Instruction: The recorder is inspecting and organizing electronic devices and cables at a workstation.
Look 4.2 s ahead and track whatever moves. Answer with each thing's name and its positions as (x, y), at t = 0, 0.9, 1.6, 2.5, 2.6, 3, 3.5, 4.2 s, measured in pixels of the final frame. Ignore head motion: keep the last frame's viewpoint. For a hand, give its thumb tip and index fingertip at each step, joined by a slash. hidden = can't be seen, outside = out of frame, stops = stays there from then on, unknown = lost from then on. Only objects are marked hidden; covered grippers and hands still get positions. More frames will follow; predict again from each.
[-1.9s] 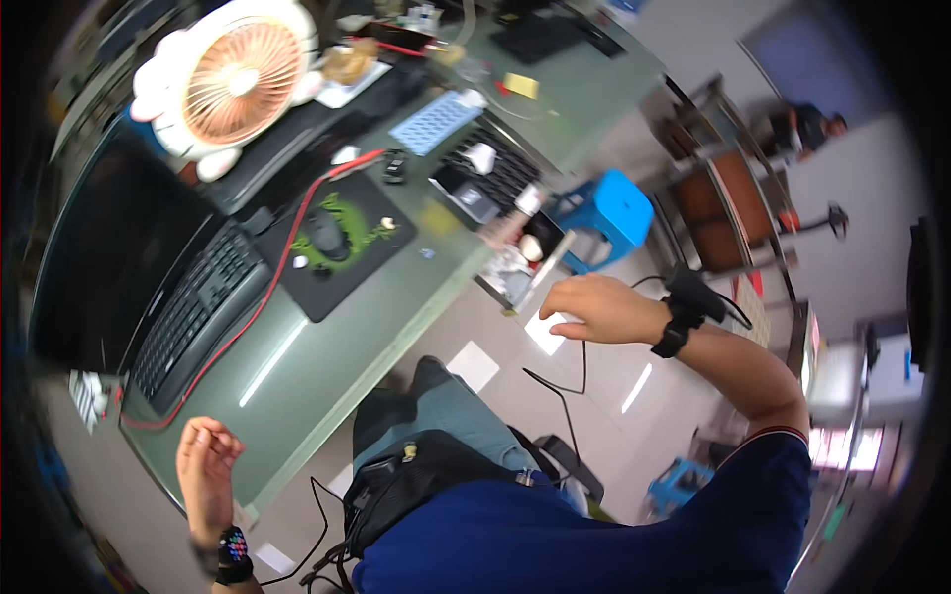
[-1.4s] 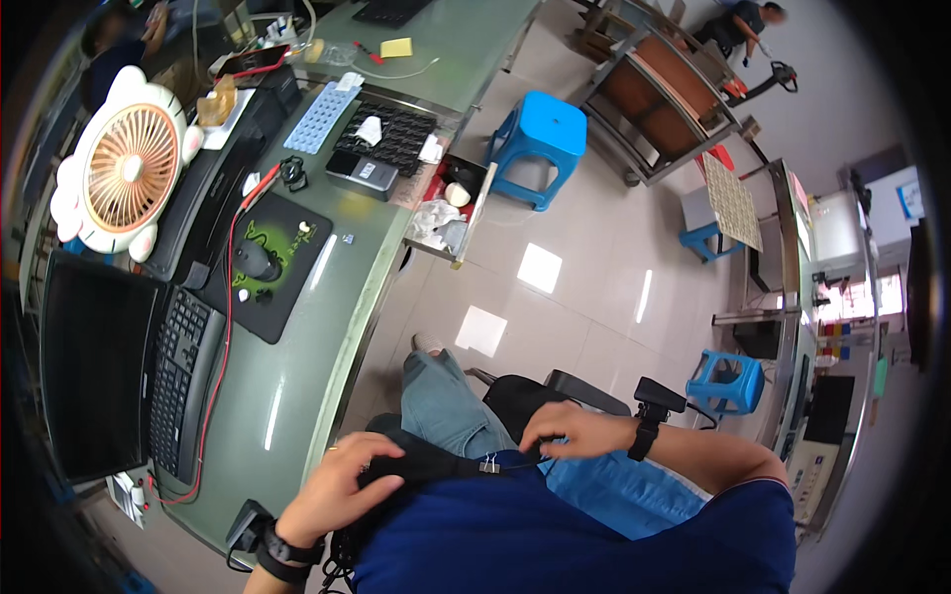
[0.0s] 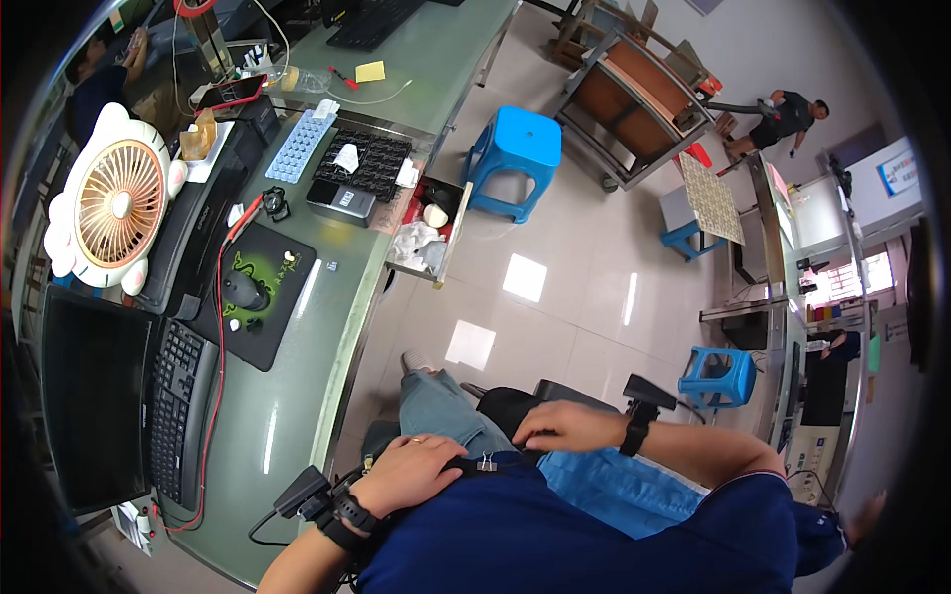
small black binder clip: (486, 463) (498, 462) (506, 450) (623, 319) (607, 335) (525, 429) (566, 322) (514, 429)
left hand: (459, 473)/(458, 454) (480, 473)/(475, 465) (488, 452)/(480, 449) (481, 446)/(495, 440) (481, 458)/(496, 455) (479, 463)/(465, 453) (482, 455)/(496, 447) (479, 468)/(482, 458)
right hand: (530, 444)/(521, 441) (492, 460)/(496, 463) (493, 451)/(496, 457) (615, 316)/(607, 318) (599, 337)/(589, 336) (516, 445)/(509, 432) (562, 336)/(558, 320) (507, 432)/(504, 433)

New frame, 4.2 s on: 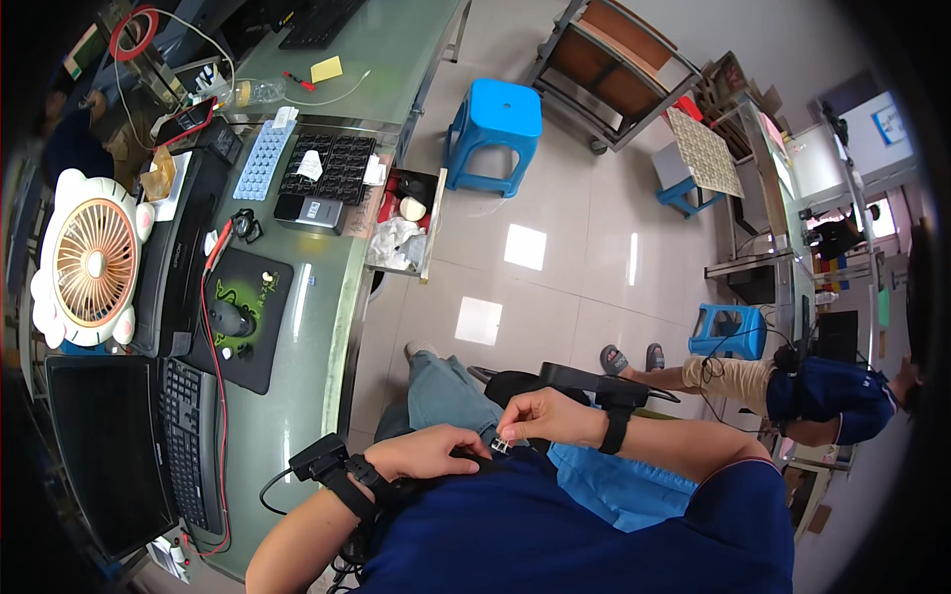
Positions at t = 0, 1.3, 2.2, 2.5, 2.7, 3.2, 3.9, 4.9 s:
small black binder clip: (501, 444) (483, 435) (491, 426) (487, 418) (494, 395) (465, 375) (431, 352) (468, 373)
bundle of black cables: hidden hidden hidden hidden (343, 576) (422, 555) (427, 563) (428, 566)
left hand: (480, 471)/(483, 459) (469, 456)/(466, 439) (476, 446)/(469, 432) (454, 426)/(456, 409) (348, 423)/(359, 410) (425, 538)/(436, 528) (413, 522)/(417, 513) (435, 547)/(418, 535)
right hand: (504, 433)/(502, 433) (484, 419)/(484, 426) (490, 410)/(492, 426) (485, 403)/(491, 411) (491, 391)/(498, 384) (488, 363)/(486, 352) (431, 358)/(429, 340) (469, 368)/(466, 358)

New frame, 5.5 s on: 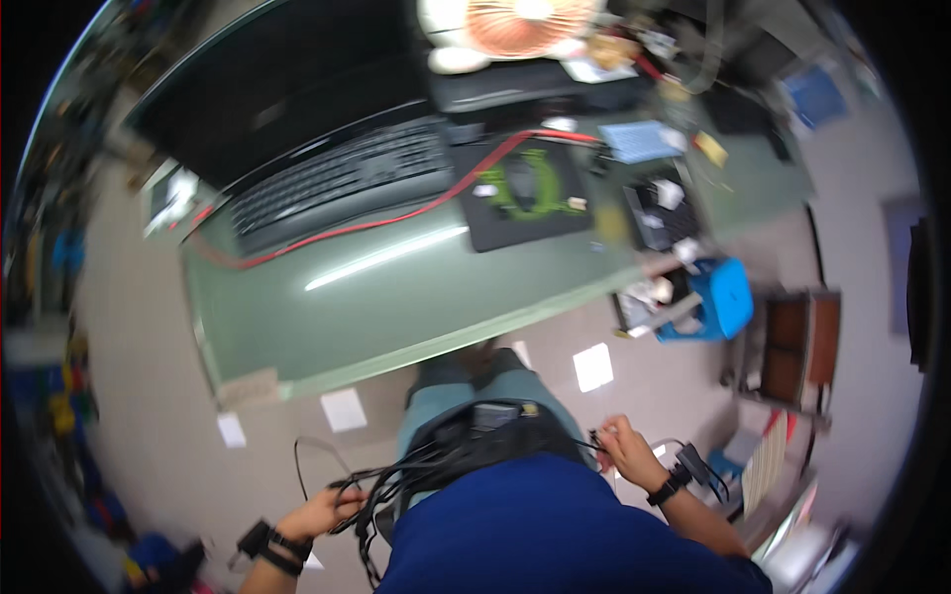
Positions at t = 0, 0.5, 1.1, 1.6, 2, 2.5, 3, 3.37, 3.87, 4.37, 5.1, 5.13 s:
small black binder clip: (594, 438) (622, 439) (625, 435) (614, 447) (604, 456) (592, 468) (595, 492) (629, 506) (705, 540) (586, 487) (588, 478) (586, 478)
bundle of black cables: (379, 490) (317, 447) (320, 424) (338, 456) (339, 471) (335, 456) hidden hidden hidden hidden hidden hidden
left hand: (363, 505)/(373, 501) (345, 441)/(351, 443) (357, 419)/(362, 419) (356, 444)/(361, 441) (355, 454)/(360, 449) (333, 436)/(339, 426) (580, 460)/(588, 454) (559, 481)/(561, 480) (554, 481)/(552, 479) (558, 491)/(549, 486) (580, 474)/(583, 456) (580, 474)/(583, 456)
right hand: (602, 432)/(604, 430) (630, 438)/(627, 445) (630, 438)/(631, 438) (567, 441)/(572, 441) (571, 428)/(567, 431) (602, 460)/(596, 465) (609, 485)/(597, 486) (639, 500)/(626, 506) (712, 537)/(701, 540) (598, 492)/(588, 484) (600, 471)/(594, 478) (598, 472)/(592, 478)

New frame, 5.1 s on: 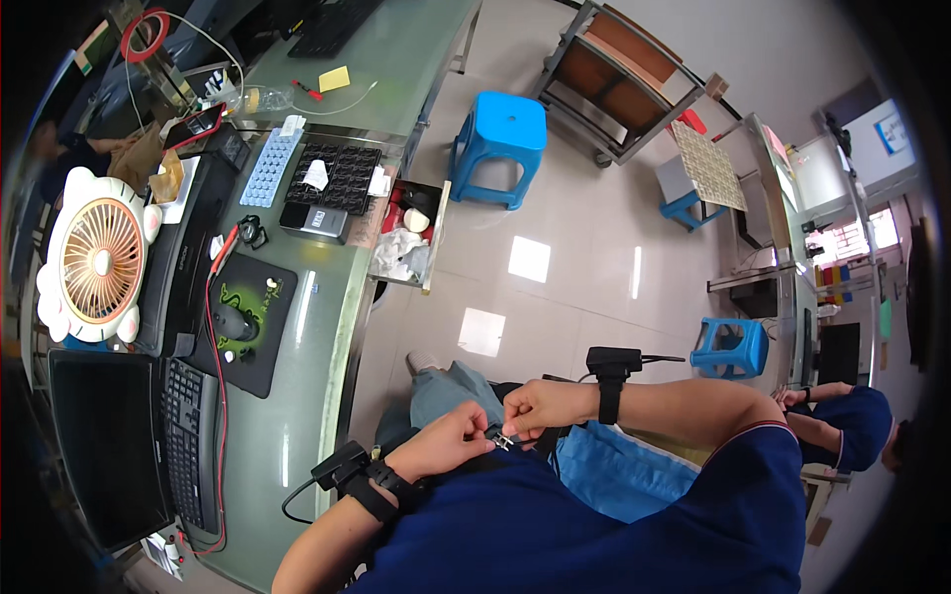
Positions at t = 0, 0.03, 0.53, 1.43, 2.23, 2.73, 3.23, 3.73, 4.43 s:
left hand: (491, 447)/(479, 431) (491, 446)/(479, 430) (470, 449)/(468, 439) (486, 428)/(479, 423) (491, 436)/(489, 429) (496, 419)/(493, 424) (493, 420)/(491, 418) (481, 424)/(489, 399) (484, 420)/(481, 405)
right hand: (502, 428)/(511, 431) (502, 429)/(510, 432) (496, 437)/(505, 441) (500, 422)/(507, 427) (516, 426)/(521, 420) (516, 434)/(516, 432) (514, 432)/(519, 428) (491, 407)/(498, 418) (491, 415)/(499, 423)

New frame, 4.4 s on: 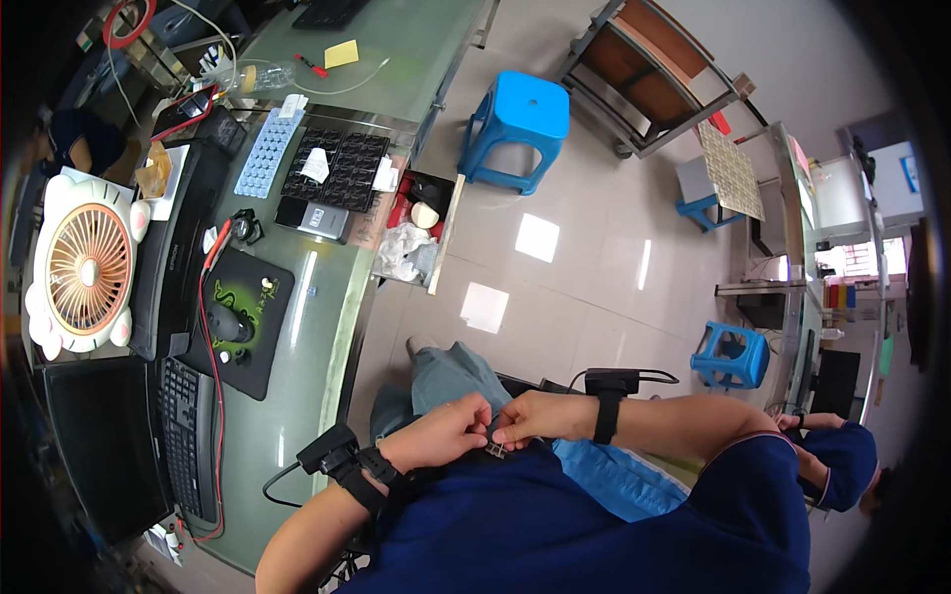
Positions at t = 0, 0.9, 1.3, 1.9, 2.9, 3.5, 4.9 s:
small black binder clip: (495, 448) (506, 439) (503, 440) (503, 435) (501, 441) (501, 435) (514, 441)
left hand: (484, 443)/(481, 426) (430, 429)/(431, 416) (478, 446)/(478, 438) (477, 451)/(478, 444) (484, 442)/(483, 435) (483, 432)/(482, 427) (505, 433)/(503, 429)
right hand: (492, 440)/(498, 445) (504, 430)/(509, 438) (498, 429)/(508, 436) (499, 426)/(509, 436) (502, 429)/(506, 440) (523, 443)/(522, 441) (530, 444)/(534, 437)

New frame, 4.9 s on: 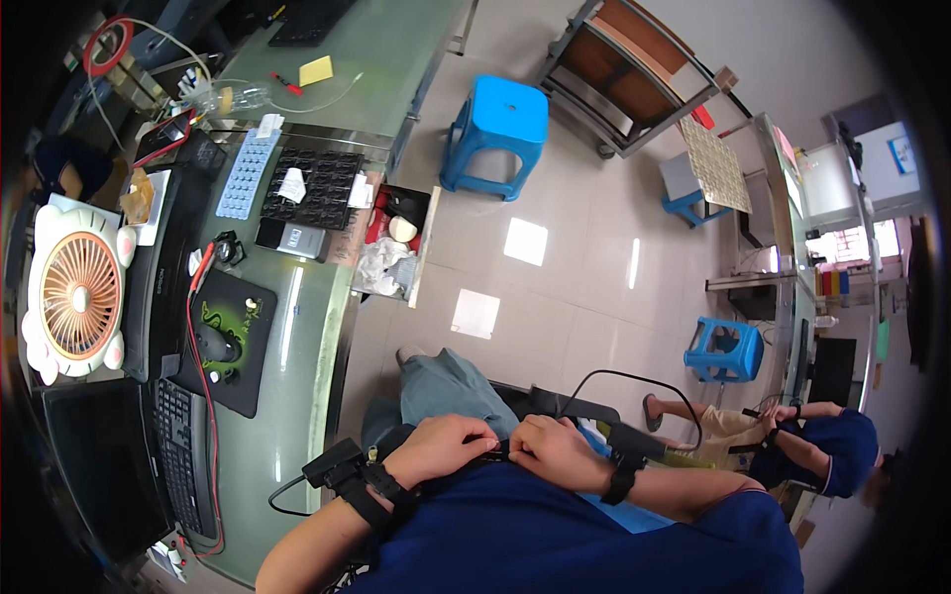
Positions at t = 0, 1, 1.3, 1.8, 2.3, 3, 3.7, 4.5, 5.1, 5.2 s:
bundle of black cables: hidden (429, 527) (420, 533) (397, 545) (387, 571) (408, 579) (402, 562) (419, 557) (413, 573) (416, 570)
left hand: (490, 443)/(489, 438) (410, 569)/(403, 555) (423, 555)/(420, 541) (440, 541)/(410, 531) (500, 542)/(487, 532) outside (408, 563)/(415, 553) (418, 579)/(437, 554) (434, 585)/(442, 575) (441, 582)/(453, 582)
right hand: (516, 453)/(519, 446) (355, 380)/(356, 379) (337, 471)/(336, 468) (364, 540)/(349, 541) (354, 533)/(346, 537) (357, 535)/(352, 537) (379, 547)/(363, 536) (385, 530)/(373, 507) (380, 521)/(369, 504) (381, 521)/(372, 503)

